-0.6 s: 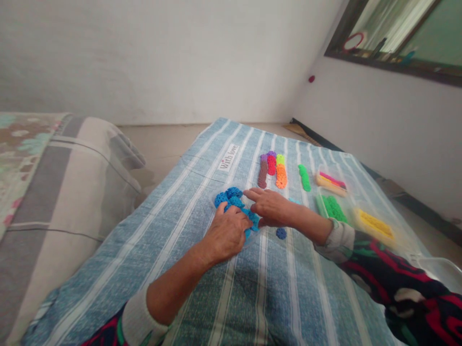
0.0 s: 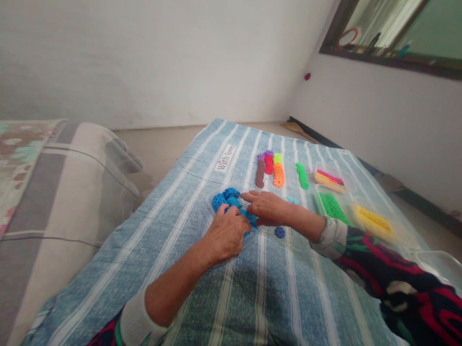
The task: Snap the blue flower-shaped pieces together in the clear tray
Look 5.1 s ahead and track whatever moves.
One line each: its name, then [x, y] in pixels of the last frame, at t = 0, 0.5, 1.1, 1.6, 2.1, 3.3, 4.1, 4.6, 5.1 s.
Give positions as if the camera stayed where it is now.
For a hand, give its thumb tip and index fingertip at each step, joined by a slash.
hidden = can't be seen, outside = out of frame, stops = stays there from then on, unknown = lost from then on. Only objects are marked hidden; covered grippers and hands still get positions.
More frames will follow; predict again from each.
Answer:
right hand: [256, 225]/[253, 215] [250, 217]/[254, 215] [252, 212]/[254, 215] [247, 213]/[252, 214] [249, 212]/[250, 213] [244, 214]/[243, 211] [240, 207]/[236, 207] [248, 219]/[248, 211] [248, 219]/[246, 210]

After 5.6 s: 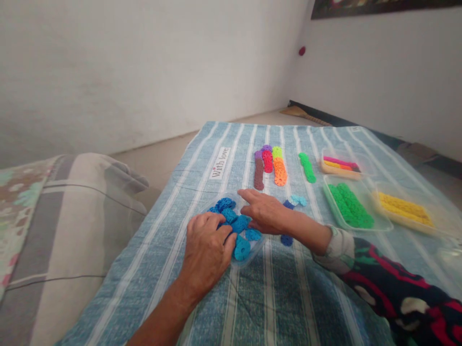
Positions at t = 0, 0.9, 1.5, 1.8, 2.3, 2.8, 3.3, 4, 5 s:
cluster of blue flower-shaped pieces: [233, 222] [235, 224] [235, 224] [236, 224] [239, 227] [240, 227] stops
left hand: [235, 233]/[234, 235] [237, 235]/[235, 231] [234, 235]/[236, 227] [235, 235]/[235, 227] [235, 226]/[236, 218] [238, 225]/[237, 218] [238, 225]/[238, 219] stops
right hand: [249, 227]/[246, 218] [240, 229]/[243, 220] [243, 228]/[241, 220] [244, 227]/[239, 220] [243, 225]/[232, 218] [245, 225]/[234, 217] [247, 224]/[236, 217] [245, 211]/[242, 213] [256, 222]/[250, 222]

